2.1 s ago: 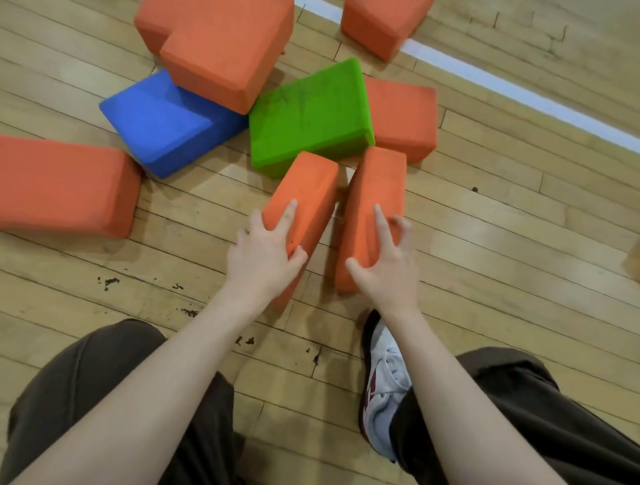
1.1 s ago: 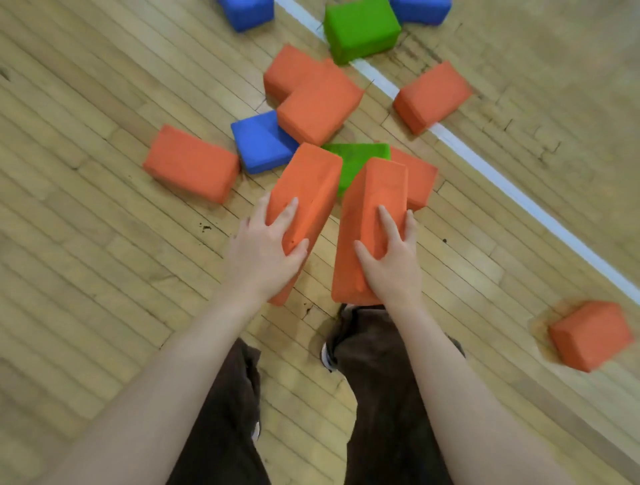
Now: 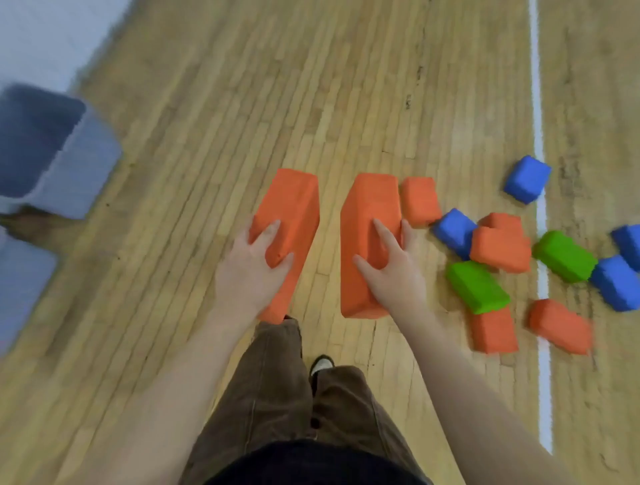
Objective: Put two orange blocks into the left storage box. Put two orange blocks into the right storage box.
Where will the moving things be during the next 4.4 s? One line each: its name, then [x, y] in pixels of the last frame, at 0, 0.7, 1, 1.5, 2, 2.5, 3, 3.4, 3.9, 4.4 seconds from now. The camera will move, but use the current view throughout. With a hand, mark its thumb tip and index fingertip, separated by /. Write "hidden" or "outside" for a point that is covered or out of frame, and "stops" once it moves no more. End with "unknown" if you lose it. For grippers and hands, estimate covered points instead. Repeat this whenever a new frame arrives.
orange foam block: [287, 235] outside outside outside outside outside outside outside hidden hidden
orange foam block: [370, 242] [34, 305] [1, 289] outside outside outside outside outside hidden hidden
left hand: [292, 250]/[275, 215] outside outside outside outside outside outside outside [47, 357]/[63, 355] [248, 403]/[251, 398]
right hand: [358, 252]/[379, 215] outside outside outside outside outside outside outside outside outside

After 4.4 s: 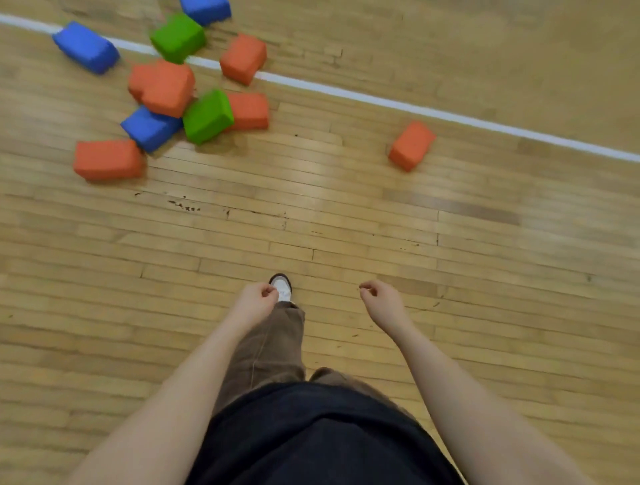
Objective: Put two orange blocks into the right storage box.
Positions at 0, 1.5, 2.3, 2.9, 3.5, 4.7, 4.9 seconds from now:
orange foam block: [411, 146] [411, 146] [412, 140] [393, 106] [303, 101] [295, 97] [293, 101]
orange foam block: [248, 111] [248, 111] [248, 111] [248, 111] [248, 111] [261, 108] [260, 105]
left hand: [276, 289]/[277, 290] [433, 57]/[433, 53] [403, 140]/[403, 131] [384, 103]/[382, 96] [281, 104]/[274, 98] [275, 90]/[273, 94] [276, 95]/[273, 89]
right hand: [365, 288]/[361, 286] [457, 78]/[458, 82] [413, 141]/[427, 140] [396, 105]/[403, 94] [301, 99]/[305, 86] [289, 95]/[296, 84] [287, 99]/[293, 88]

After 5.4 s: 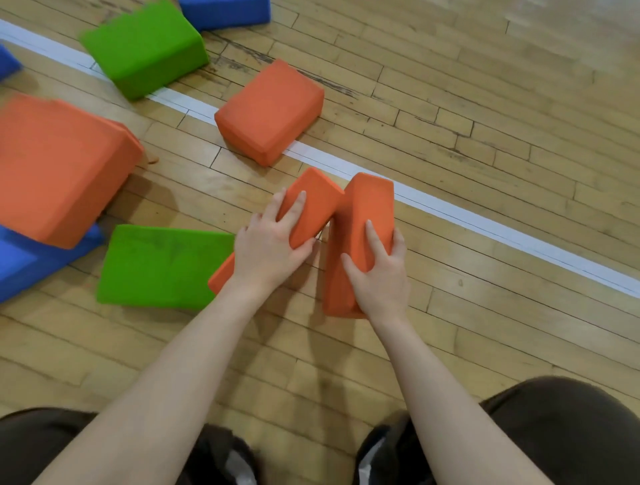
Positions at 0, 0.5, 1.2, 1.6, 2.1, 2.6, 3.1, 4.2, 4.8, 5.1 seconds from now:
orange foam block: [360, 243] [398, 152] hidden hidden hidden hidden hidden hidden hidden hidden
orange foam block: [288, 222] [143, 200] hidden hidden hidden hidden hidden hidden hidden hidden

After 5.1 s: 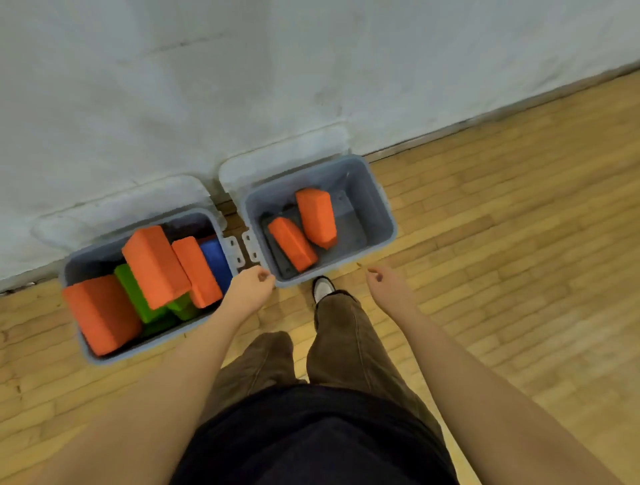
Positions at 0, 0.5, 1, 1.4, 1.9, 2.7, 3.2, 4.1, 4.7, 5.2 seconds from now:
left hand: [271, 273]/[269, 274] [322, 403]/[313, 407] outside outside outside outside outside outside outside outside
right hand: [369, 272]/[367, 269] outside outside outside outside outside outside outside outside outside

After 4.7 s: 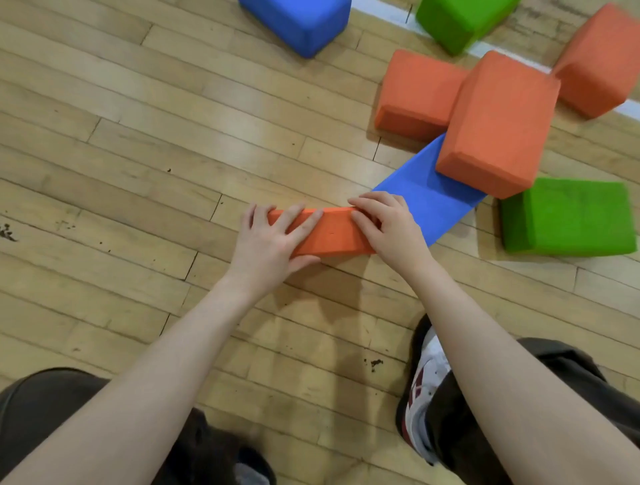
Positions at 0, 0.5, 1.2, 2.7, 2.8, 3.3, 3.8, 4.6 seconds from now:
orange foam block: [322, 232] [320, 177] [366, 140] [330, 175] [327, 176] [312, 154] [337, 315] outside
orange foam block: [498, 124] [498, 124] [498, 127] [409, 149] [408, 151] [435, 133] outside hidden
left hand: [316, 255]/[314, 210] [328, 195]/[301, 163] [381, 150]/[365, 109] [349, 177]/[329, 137] [346, 177]/[325, 140] [406, 23]/outside unknown
right hand: [354, 209]/[348, 198] [363, 168]/[366, 134] [433, 154]/[457, 116] [375, 183]/[405, 138] [370, 192]/[404, 141] [554, 103]/outside unknown

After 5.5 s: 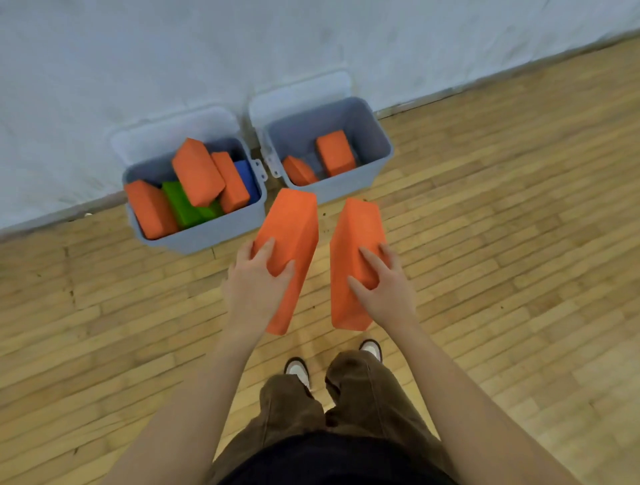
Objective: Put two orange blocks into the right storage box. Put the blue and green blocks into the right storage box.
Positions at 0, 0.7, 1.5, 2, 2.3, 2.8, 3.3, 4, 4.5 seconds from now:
orange foam block: [286, 252] [286, 186] [315, 165] [315, 165] [315, 165] hidden hidden hidden hidden
orange foam block: [357, 262] [359, 180] [345, 153] [345, 153] [345, 153] hidden hidden hidden hidden
left hand: [291, 258]/[270, 236] [308, 90]/[287, 84] [293, 62]/[284, 63] [343, 88]/[343, 96] [393, 143]/[384, 151] [500, 373]/[489, 371] outside outside outside
right hand: [349, 275]/[362, 244] [358, 104]/[364, 89] [338, 58]/[340, 55] [411, 130]/[411, 137] [424, 227]/[425, 234] [414, 425]/[411, 421] outside outside outside

